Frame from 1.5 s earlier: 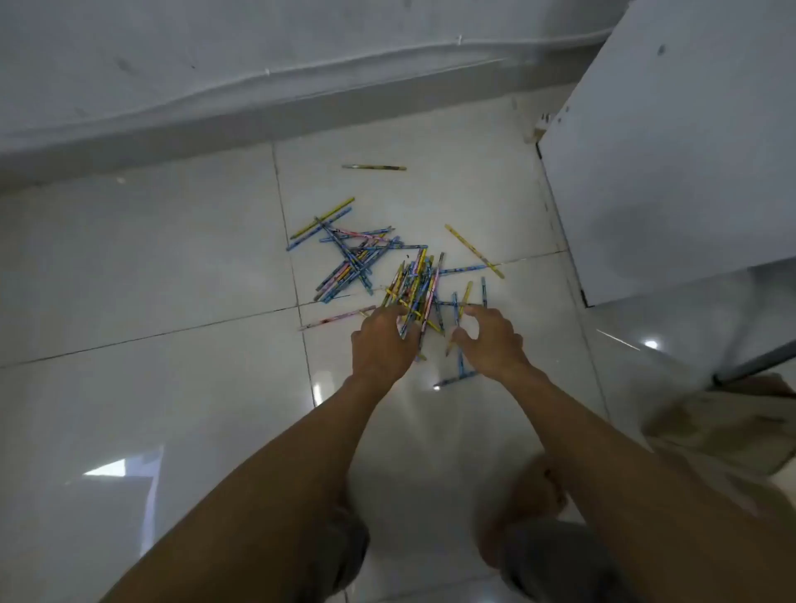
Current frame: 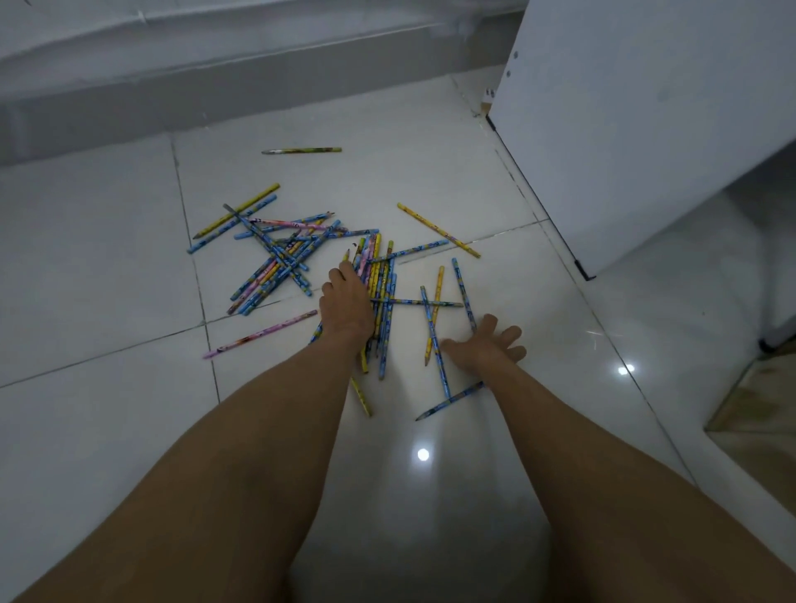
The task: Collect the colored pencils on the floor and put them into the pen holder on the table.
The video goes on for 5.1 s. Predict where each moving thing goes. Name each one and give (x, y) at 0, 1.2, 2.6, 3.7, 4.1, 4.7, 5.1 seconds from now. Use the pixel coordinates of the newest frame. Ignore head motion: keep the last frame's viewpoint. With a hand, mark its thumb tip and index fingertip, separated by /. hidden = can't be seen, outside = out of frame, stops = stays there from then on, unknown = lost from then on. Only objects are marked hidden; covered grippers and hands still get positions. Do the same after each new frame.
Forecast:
small bunch of pink, blue and yellow pencils: (362, 288) (360, 291) (361, 289) (370, 293) (346, 286) (324, 172) outside
bunch of blue pencils with one yellow: (448, 331) (442, 300) (430, 267) (439, 319) (416, 299) (382, 164) outside
left hand: (352, 300)/(344, 274) (371, 288)/(355, 293) (370, 295)/(356, 296) (385, 300)/(372, 301) (359, 273)/(349, 288) (339, 119)/(348, 171) outside
right hand: (442, 339)/(488, 320) (446, 302)/(450, 290) (414, 254)/(423, 244) (412, 302)/(435, 312) (405, 280)/(415, 289) (356, 122)/(353, 148) outside

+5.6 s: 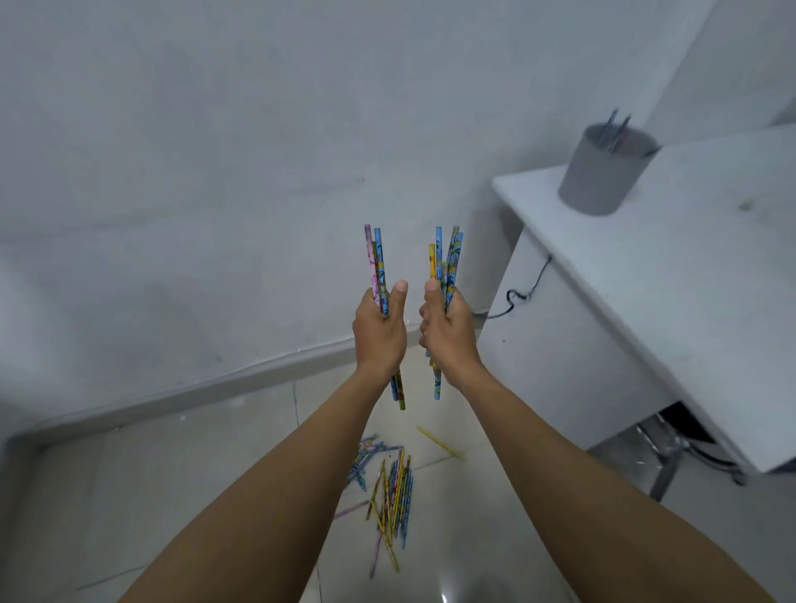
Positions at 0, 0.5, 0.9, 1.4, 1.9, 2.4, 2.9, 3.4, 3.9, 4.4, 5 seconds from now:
small bunch of pink, blue and yellow pencils: (386, 316) (432, 56) (567, 25) (645, 34) (624, 108) hidden hidden hidden hidden hidden hidden
bunch of blue pencils with one yellow: (443, 308) (538, 84) (653, 32) (690, 61) (651, 112) hidden hidden hidden hidden hidden hidden
left hand: (402, 278)/(397, 307) outside/(456, 43) outside/(588, 18) outside/(657, 25) (641, 78)/(628, 100) (631, 69)/(620, 78) (598, 80)/(596, 87) (446, 218)/(449, 210) (378, 366)/(379, 357) (387, 467)/(381, 458) (375, 482)/(363, 472)
right hand: (431, 277)/(423, 299) (526, 12)/(504, 61) outside/(634, 6) (698, 13)/(691, 31) (647, 79)/(641, 94) (655, 75)/(650, 83) (625, 81)/(616, 76) (478, 242)/(478, 206) (422, 381)/(423, 351) (418, 461)/(429, 452) (400, 479)/(411, 471)

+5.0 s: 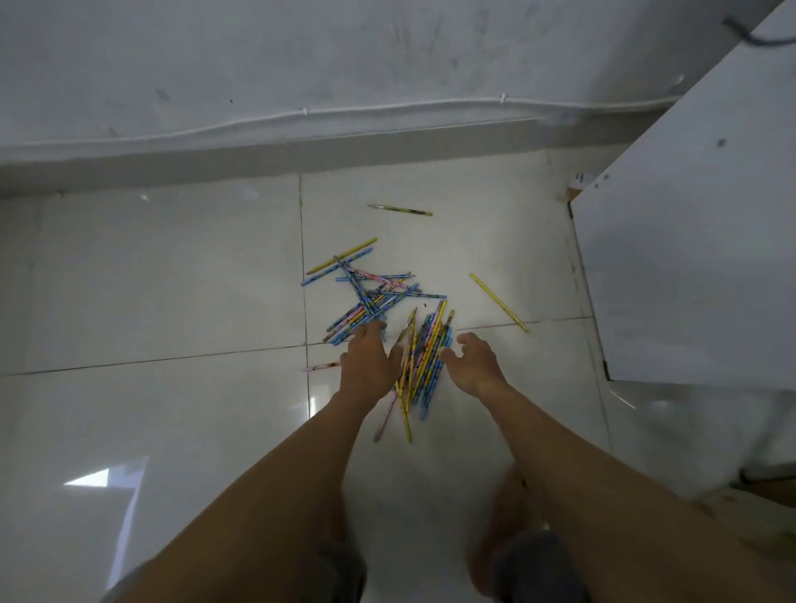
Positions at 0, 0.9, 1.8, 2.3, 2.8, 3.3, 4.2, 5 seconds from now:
small bunch of blue and yellow pencils: (409, 363) (406, 373) (402, 362) (399, 365) (396, 358) (376, 316) hidden hidden
bunch of yellow, pink and blue pencils: (434, 354) (434, 363) (435, 366) (440, 364) (437, 353) (425, 314) outside hidden
left hand: (401, 342)/(384, 322) (411, 364)/(390, 338) (398, 349)/(393, 342) (402, 352)/(392, 342) (413, 315)/(407, 328) (393, 260)/(384, 285) outside unknown
right hand: (441, 345)/(459, 336) (423, 348)/(452, 340) (423, 356)/(447, 346) (436, 352)/(449, 346) (424, 326)/(427, 336) (411, 279)/(408, 293) outside unknown

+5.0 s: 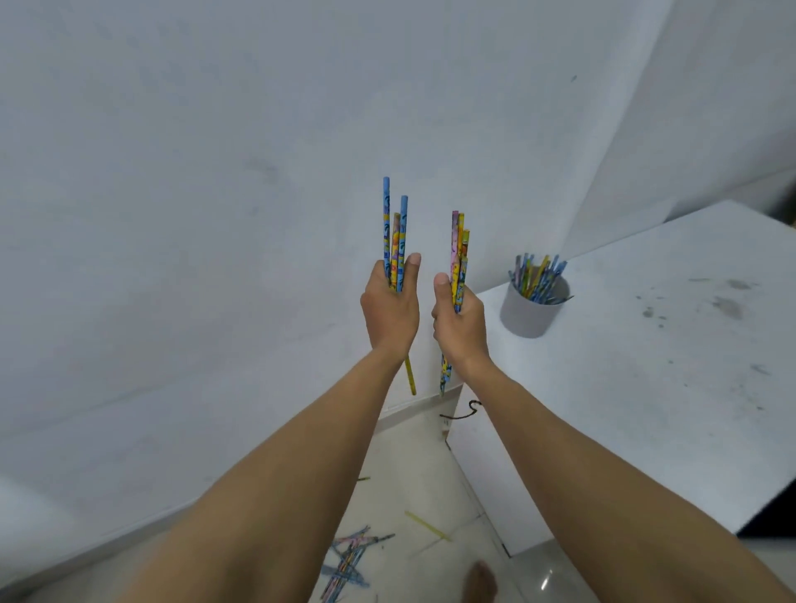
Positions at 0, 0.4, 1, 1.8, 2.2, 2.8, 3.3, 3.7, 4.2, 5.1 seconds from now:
small bunch of blue and yellow pencils: (396, 286) (507, 215) (539, 236) (538, 264) hidden hidden hidden hidden hidden hidden
bunch of yellow, pink and blue pencils: (454, 302) (556, 227) (578, 239) (560, 260) hidden hidden hidden hidden hidden hidden
left hand: (414, 253)/(408, 280) (524, 189)/(514, 205) (554, 215)/(542, 231) (533, 245)/(537, 249) (518, 236)/(511, 241) (516, 252)/(511, 255) (455, 340)/(455, 327) (364, 448)/(362, 431) (353, 526)/(348, 513) outside/(333, 577)
right hand: (440, 271)/(435, 305) (547, 202)/(538, 224) (569, 217)/(563, 228) (563, 226)/(553, 231) (569, 242)/(576, 233) (545, 256)/(547, 249) (474, 338)/(471, 298) (410, 445)/(409, 406) (375, 521)/(370, 488) (349, 591)/(352, 540)

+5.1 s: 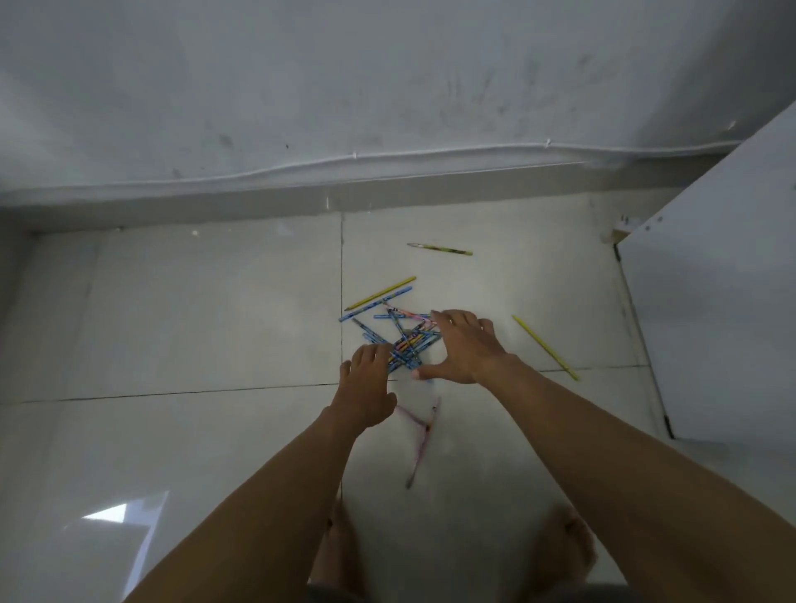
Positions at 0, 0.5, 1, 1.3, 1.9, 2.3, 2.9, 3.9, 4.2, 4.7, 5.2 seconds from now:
thick bunch of mostly blue pencils: (408, 342) (407, 345) (406, 347) (408, 346) (408, 349) (416, 341) (462, 334) (500, 323) (478, 311) (447, 270) (438, 263)
small bunch of pink, blue and yellow pencils: (420, 429) (420, 429) (396, 417) (383, 405) (374, 394) (374, 386) (385, 362) (398, 349) (385, 343) (381, 313) (380, 314)
left hand: (394, 394)/(389, 346) (396, 409)/(383, 344) (427, 436)/(405, 365) (412, 413)/(394, 356) (386, 393)/(372, 362) (380, 377)/(377, 367) (391, 357)/(389, 337) (398, 341)/(396, 337) (387, 337)/(387, 329) (391, 313)/(382, 294) (388, 309)/(373, 311)
right hand: (411, 373)/(433, 309) (395, 375)/(410, 304) (403, 370)/(399, 323) (413, 358)/(405, 336) (411, 357)/(411, 341) (415, 348)/(418, 336) (454, 341)/(464, 327) (505, 332)/(509, 323) (487, 318)/(486, 310) (455, 277)/(452, 265) (450, 269)/(445, 257)

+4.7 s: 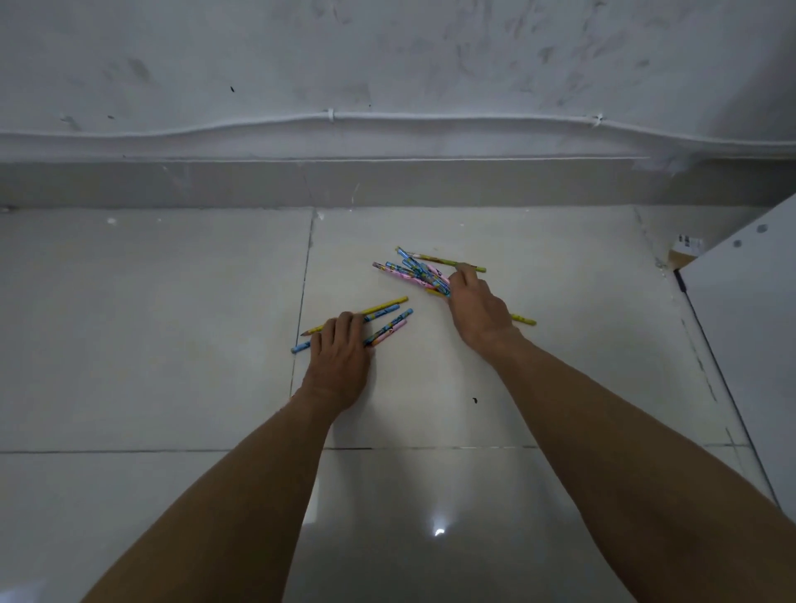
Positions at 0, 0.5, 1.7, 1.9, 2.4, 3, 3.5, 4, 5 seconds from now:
thick bunch of mostly blue pencils: (450, 290) (438, 280) (435, 317) (429, 325) (439, 341) (436, 314) (504, 130) hidden hidden
small bunch of pink, blue and yellow pencils: (352, 342) (351, 345) (331, 372) (333, 380) (331, 369) (384, 325) (390, 99) hidden hidden
left hand: (368, 345)/(357, 317) (364, 338)/(343, 340) (344, 381)/(328, 386) (329, 410)/(327, 413) (338, 351)/(333, 358) (389, 287)/(392, 303) outside/(422, 67) unknown
right hand: (460, 298)/(457, 283) (453, 287)/(447, 272) (441, 323)/(445, 316) (437, 329)/(441, 322) (429, 342)/(442, 342) (404, 280)/(408, 282) (469, 20)/(450, 89) unknown

